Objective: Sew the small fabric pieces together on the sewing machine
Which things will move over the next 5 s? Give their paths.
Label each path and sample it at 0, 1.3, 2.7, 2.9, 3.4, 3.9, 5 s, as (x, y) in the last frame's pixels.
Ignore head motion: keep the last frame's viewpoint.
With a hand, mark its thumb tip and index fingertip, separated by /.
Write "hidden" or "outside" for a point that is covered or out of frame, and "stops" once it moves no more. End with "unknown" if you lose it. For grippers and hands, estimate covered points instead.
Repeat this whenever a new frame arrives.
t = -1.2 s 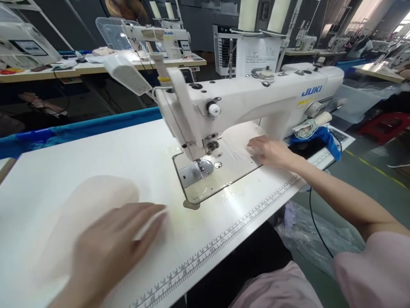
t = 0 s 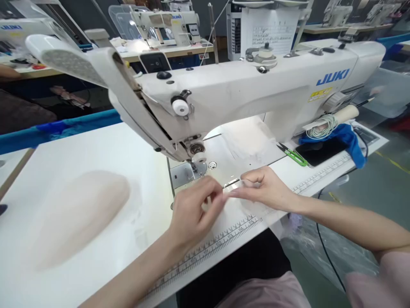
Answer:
small sheer fabric piece: (229, 186) (187, 194) (189, 199) (188, 199) (188, 200) (188, 205) (205, 195)
left hand: (230, 190)/(225, 201) (183, 191)/(185, 193) (180, 197)/(184, 198) (181, 197)/(183, 199) (181, 198)/(185, 194) (183, 201)/(191, 190) (194, 203)/(202, 195)
right hand: (227, 201)/(261, 191) (190, 189)/(194, 190) (193, 194)/(188, 194) (193, 195)/(187, 193) (197, 196)/(186, 195) (198, 203)/(202, 211) (203, 179)/(203, 184)

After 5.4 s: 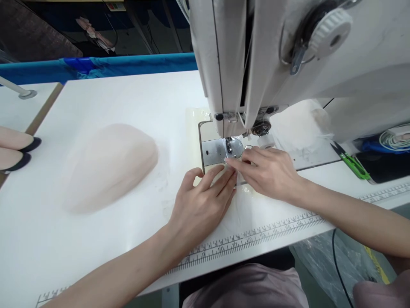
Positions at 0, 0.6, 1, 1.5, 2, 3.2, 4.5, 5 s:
small sheer fabric piece: (238, 181) (239, 179) (239, 180) (239, 176) (239, 174) (239, 175) (240, 182) (238, 167)
left hand: (231, 186)/(239, 177) (231, 184)/(238, 176) (229, 178)/(237, 169) (230, 176)/(236, 162) (232, 175)/(235, 161) (224, 176)/(224, 181) (225, 189)/(239, 179) (225, 169)/(234, 159)
right hand: (243, 165)/(229, 160) (253, 159)/(235, 154) (251, 164)/(238, 157) (250, 160)/(237, 152) (248, 160)/(237, 152) (258, 169)/(255, 177) (251, 171)/(245, 178) (246, 155)/(241, 161)

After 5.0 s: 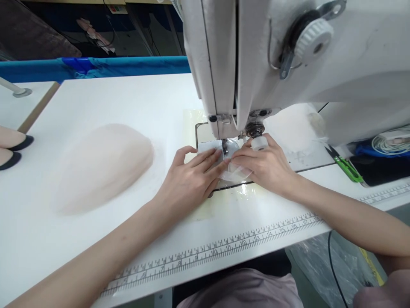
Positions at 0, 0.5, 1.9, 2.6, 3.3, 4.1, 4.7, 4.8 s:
small sheer fabric piece: (234, 169) (228, 158) (229, 161) (226, 163) (226, 164) (224, 172) (228, 164) (228, 163)
left hand: (220, 171)/(230, 161) (215, 160)/(223, 160) (220, 168)/(230, 162) (219, 172)/(228, 164) (219, 167)/(228, 159) (215, 165)/(221, 163) (230, 180)/(230, 161) (231, 180)/(230, 161)
right hand: (242, 157)/(236, 163) (233, 156)/(234, 156) (238, 159)/(233, 162) (237, 163)/(232, 165) (236, 159)/(232, 161) (230, 176)/(234, 176) (237, 161)/(235, 155) (236, 161)/(234, 155)

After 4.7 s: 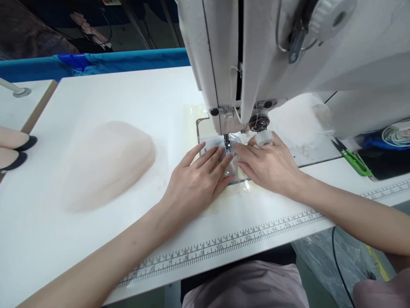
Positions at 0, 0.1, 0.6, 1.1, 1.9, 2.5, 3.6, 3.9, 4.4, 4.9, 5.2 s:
small sheer fabric piece: (231, 159) (231, 159) (231, 159) (232, 166) (233, 172) (232, 169) (231, 167) (229, 161) (228, 159) (226, 154) (225, 151)
left hand: (233, 175)/(233, 157) (234, 176)/(233, 157) (234, 176)/(234, 156) (236, 199)/(234, 174) (225, 184)/(238, 168) (227, 184)/(235, 166) (223, 180)/(235, 169) (226, 172)/(232, 159) (227, 179)/(230, 162) (227, 168)/(229, 150) (225, 163)/(227, 145)
right hand: (240, 156)/(238, 150) (239, 156)/(237, 150) (240, 157)/(237, 152) (241, 169)/(239, 168) (242, 173)/(242, 182) (242, 171)/(242, 179) (241, 166)/(235, 169) (240, 160)/(233, 162) (236, 166)/(235, 163) (234, 161)/(234, 153) (236, 162)/(235, 154)

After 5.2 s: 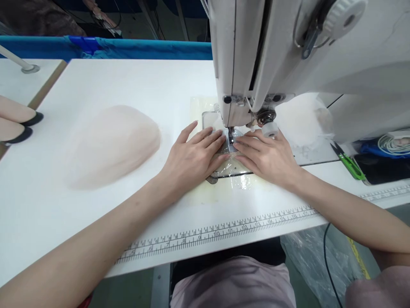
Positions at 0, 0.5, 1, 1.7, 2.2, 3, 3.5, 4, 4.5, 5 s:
small sheer fabric piece: (229, 145) (231, 179) (234, 164) (236, 178) (235, 180) (234, 178) (234, 180) (235, 182) (234, 186) (239, 188)
left hand: (228, 155)/(231, 139) (247, 227)/(247, 210) (217, 159)/(214, 162) (235, 173)/(227, 163) (228, 168)/(236, 170) (225, 167)/(234, 165) (227, 168)/(234, 165) (229, 169)/(224, 174) (229, 172)/(237, 163) (232, 179)/(233, 187)
right hand: (239, 155)/(238, 148) (235, 176)/(219, 175) (259, 150)/(242, 150) (231, 170)/(236, 172) (243, 167)/(238, 171) (241, 169)/(237, 165) (243, 169)/(237, 171) (243, 172)/(234, 170) (246, 179)/(241, 185) (240, 176)/(239, 179)

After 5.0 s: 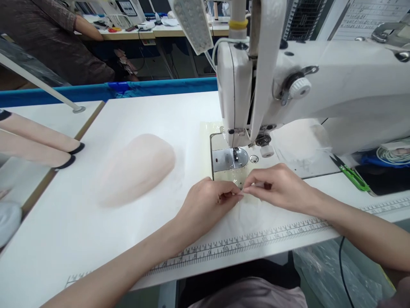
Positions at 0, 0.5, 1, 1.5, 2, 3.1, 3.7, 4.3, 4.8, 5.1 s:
small sheer fabric piece: (243, 201) (244, 182) (243, 176) (242, 174) (243, 173) (245, 170) (242, 175) (240, 176) (238, 168) (238, 168)
left hand: (237, 193)/(238, 201) (238, 193)/(243, 185) (240, 187)/(241, 173) (241, 183)/(241, 168) (241, 183)/(242, 168) (239, 167)/(242, 172) (234, 183)/(246, 177) (238, 186)/(243, 172) (238, 181)/(240, 166) (237, 183)/(239, 170)
right hand: (244, 190)/(244, 193) (244, 167)/(244, 172) (244, 169)/(243, 160) (245, 166)/(242, 156) (246, 165)/(242, 155) (253, 167)/(251, 166) (252, 174)/(248, 180) (252, 172)/(247, 177) (246, 170)/(241, 164) (243, 176)/(241, 167)

